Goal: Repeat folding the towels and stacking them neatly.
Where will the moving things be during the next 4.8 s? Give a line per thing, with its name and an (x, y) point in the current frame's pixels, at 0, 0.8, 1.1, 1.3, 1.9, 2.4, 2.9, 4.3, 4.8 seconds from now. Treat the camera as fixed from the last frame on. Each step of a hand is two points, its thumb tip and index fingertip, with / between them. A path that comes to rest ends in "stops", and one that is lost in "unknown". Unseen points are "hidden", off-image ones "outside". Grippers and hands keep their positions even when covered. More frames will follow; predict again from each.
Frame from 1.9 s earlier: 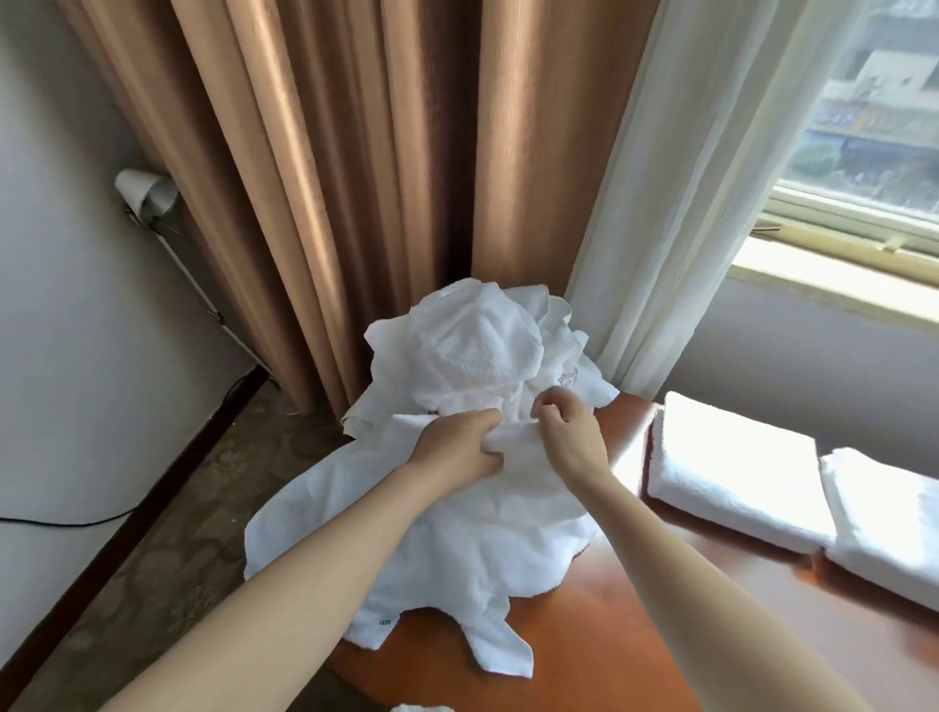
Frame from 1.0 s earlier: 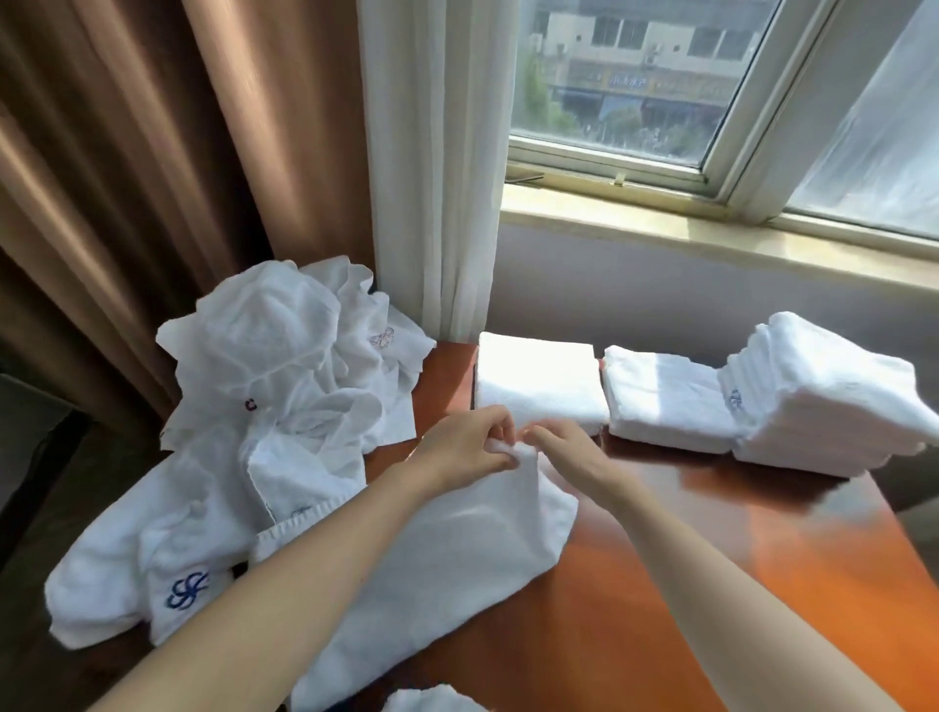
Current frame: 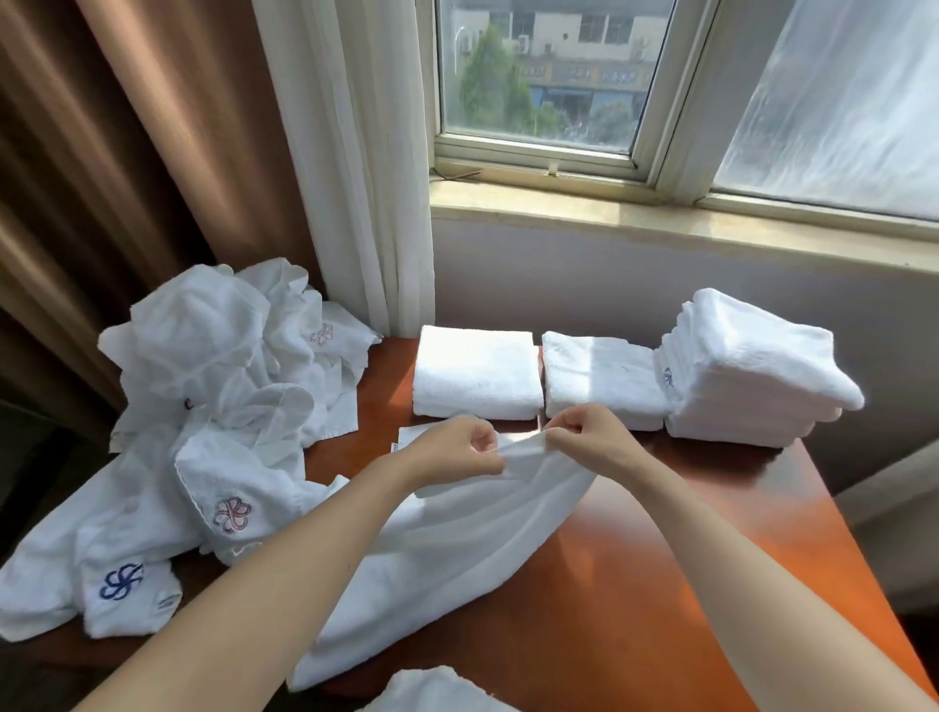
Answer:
white towel with blue flower logo: (448, 536) (509, 530) (510, 520) (516, 517) (549, 506) (556, 515) (551, 518) (528, 496) (565, 483)
left hand: (502, 465)/(483, 462) (579, 428)/(570, 430) (518, 378)/(512, 390) (521, 385)/(515, 384) (547, 379)/(541, 394) (589, 411)/(582, 408) (575, 411)/(572, 411) (499, 372)/(501, 380) (521, 352)/(516, 361)
right hand: (551, 438)/(541, 445) (578, 423)/(581, 419) (584, 447)/(590, 456) (593, 424)/(599, 440) (603, 431)/(617, 440) (592, 415)/(601, 421) (587, 421)/(597, 427) (624, 443)/(618, 454) (615, 362)/(617, 350)

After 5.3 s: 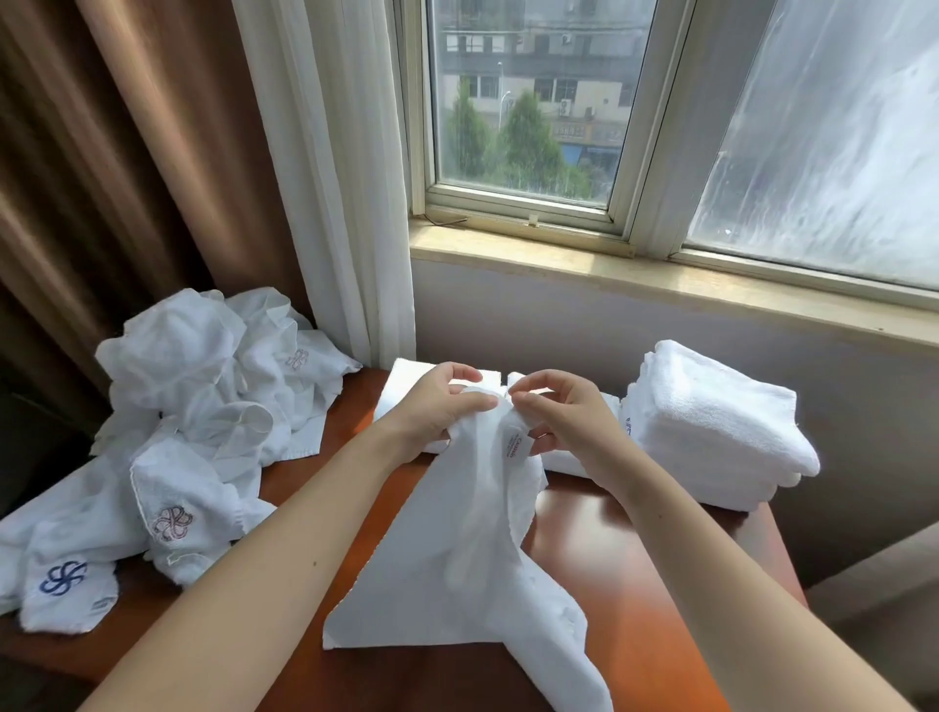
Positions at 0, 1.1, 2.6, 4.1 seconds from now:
white towel with blue flower logo: (472, 543) (476, 570) (482, 531) (442, 375)
left hand: (494, 395)/(483, 377) (478, 423)/(482, 416) (456, 383)/(459, 387) (256, 247)/(269, 245)
right hand: (514, 397)/(508, 397) (472, 421)/(487, 422) (512, 457)/(505, 435) (599, 267)/(592, 293)

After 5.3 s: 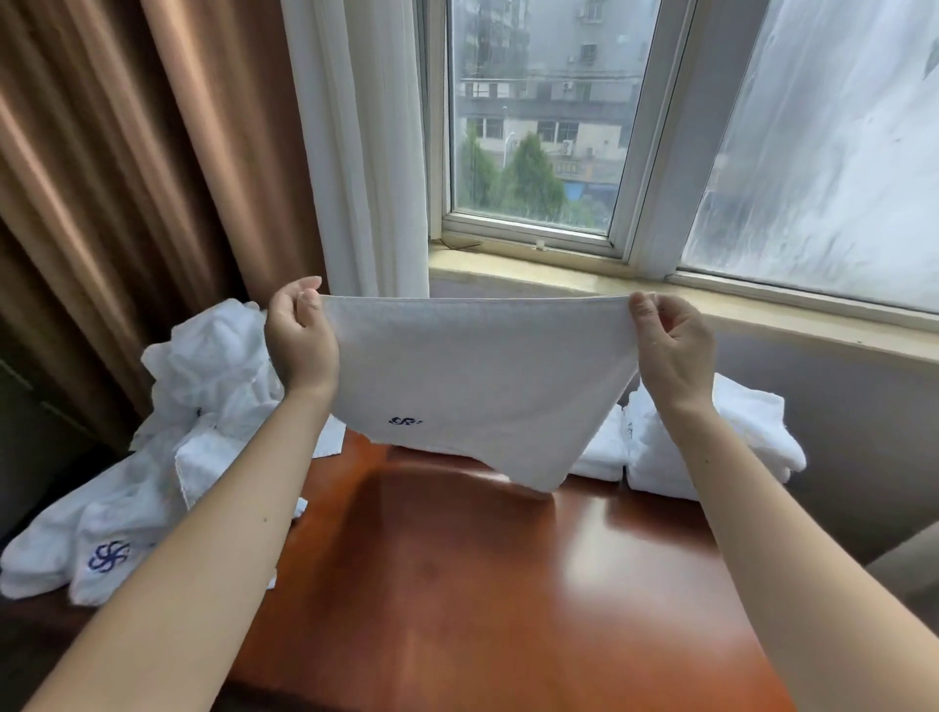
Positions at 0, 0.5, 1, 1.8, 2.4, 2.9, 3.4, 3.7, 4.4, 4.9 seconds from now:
white towel with blue flower logo: (477, 382) (453, 542) (458, 564) (460, 566) (458, 548) (461, 544) (464, 550) (462, 551) (457, 575) (452, 569)
left hand: (306, 296)/(320, 286) (307, 463)/(319, 454) (339, 481)/(349, 475) (360, 482)/(366, 484) (374, 477)/(354, 466) (357, 556)/(325, 543) (362, 585)/(363, 564) (397, 572)/(411, 551) (433, 589)/(434, 545) (415, 642)/(432, 626)
right hand: (639, 291)/(636, 328) (573, 475)/(579, 503) (570, 505)/(575, 527) (559, 498)/(565, 518) (552, 494)/(569, 495) (565, 562)/(583, 547) (579, 595)/(562, 564) (570, 579)/(552, 560) (511, 632)/(487, 651) (490, 705)/(465, 672)

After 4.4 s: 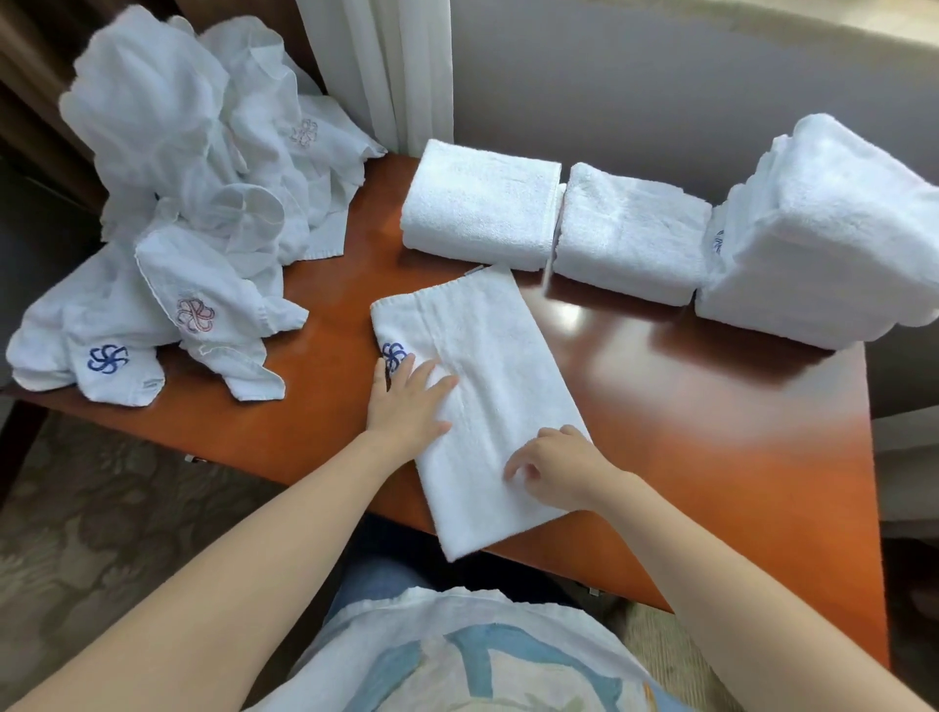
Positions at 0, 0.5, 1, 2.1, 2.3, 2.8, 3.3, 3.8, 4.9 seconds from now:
white towel with blue flower logo: (477, 404) (469, 401) (468, 407) (460, 350) (460, 331) (459, 302) (464, 308) (462, 312) (461, 323)
left hand: (450, 414)/(453, 369) (430, 464)/(448, 449) (462, 558)/(450, 504) (414, 368)/(410, 366) (410, 311)/(402, 311) (410, 263)/(398, 268) (413, 273)/(399, 279) (405, 312)/(366, 297) (411, 364)/(423, 333)
right hand: (530, 464)/(503, 477) (503, 526)/(480, 493) (519, 518)/(506, 504) (531, 361)/(529, 352) (524, 307)/(527, 305) (519, 266)/(523, 278) (521, 270)/(531, 290) (524, 309)/(542, 310) (515, 352)/(506, 324)

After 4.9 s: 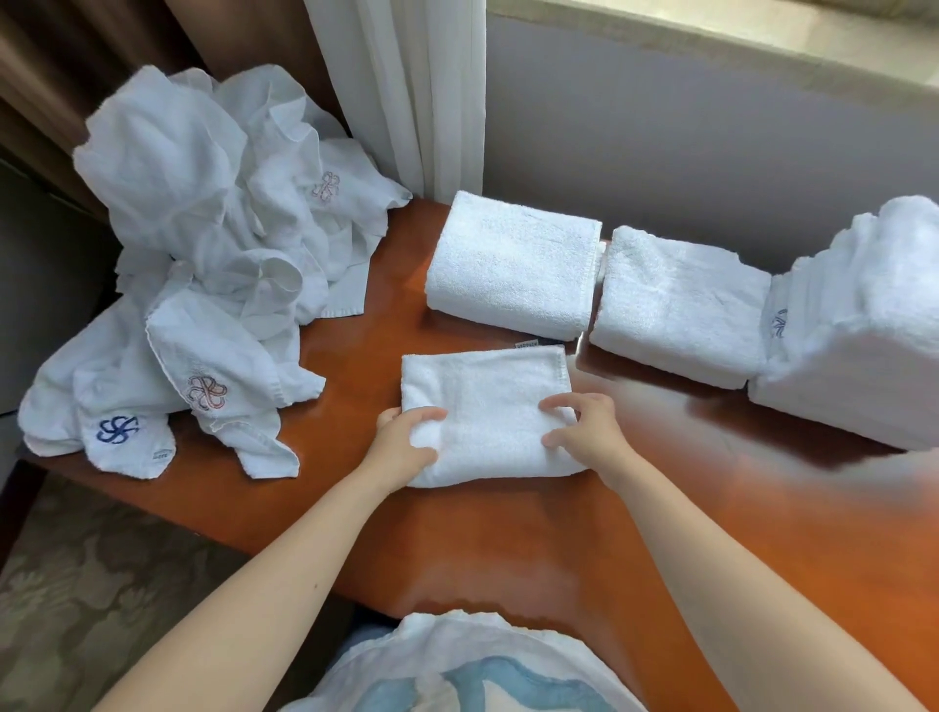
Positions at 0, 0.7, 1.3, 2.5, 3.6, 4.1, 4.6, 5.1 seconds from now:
white towel with blue flower logo: (489, 415) (501, 455) (737, 374) outside outside stops
left hand: (432, 448)/(446, 412) (440, 473)/(456, 432) (636, 391)/(668, 317) (885, 304)/(920, 254) (636, 345)/(631, 267) (361, 372)/(334, 305) (184, 375)/(175, 313) (135, 361)/(169, 316)
right hand: (546, 441)/(536, 408) (547, 486)/(538, 428) (848, 435)/(844, 355) outside (776, 359)/(771, 288) (467, 348)/(441, 293) (277, 339)/(248, 294) (202, 376)/(201, 334)

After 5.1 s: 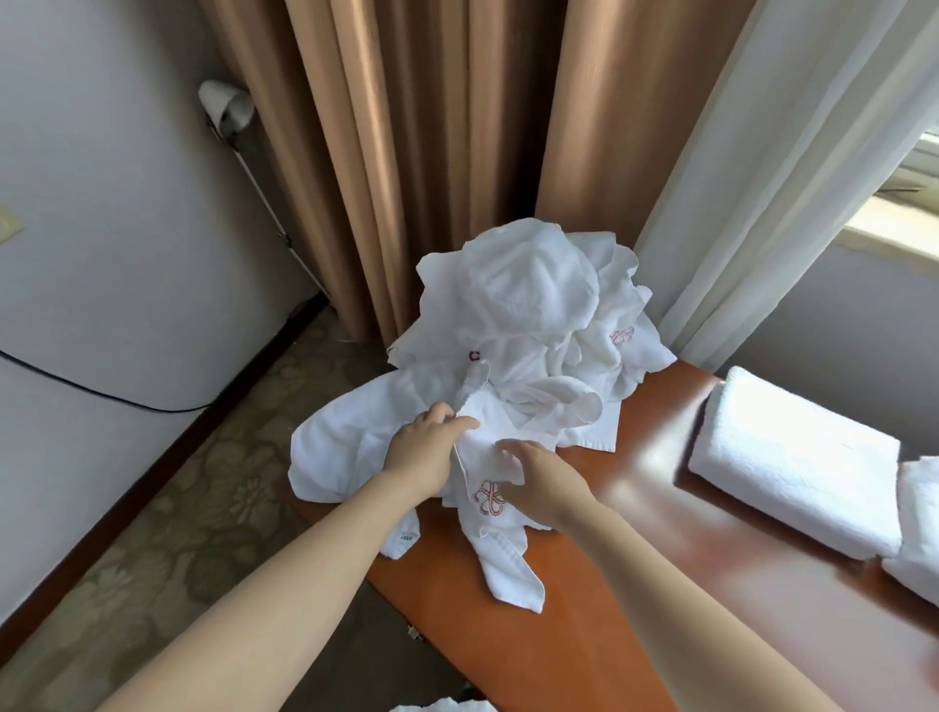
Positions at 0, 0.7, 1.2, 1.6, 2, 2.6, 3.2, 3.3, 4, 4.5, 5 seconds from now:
white towel with red flower logo: (502, 470) (559, 528) (661, 630) (679, 648) (696, 656) (838, 707) outside outside outside outside outside
left hand: (437, 446)/(473, 413) (526, 421)/(552, 400) (664, 507)/(674, 475) (752, 586)/(757, 526) (816, 603)/(796, 554) outside/(874, 607) outside outside outside outside outside
right hand: (500, 482)/(497, 438) (592, 472)/(591, 475) (746, 604)/(731, 600) (753, 567)/(755, 536) (816, 590)/(805, 574) outside outside outside outside outside outside

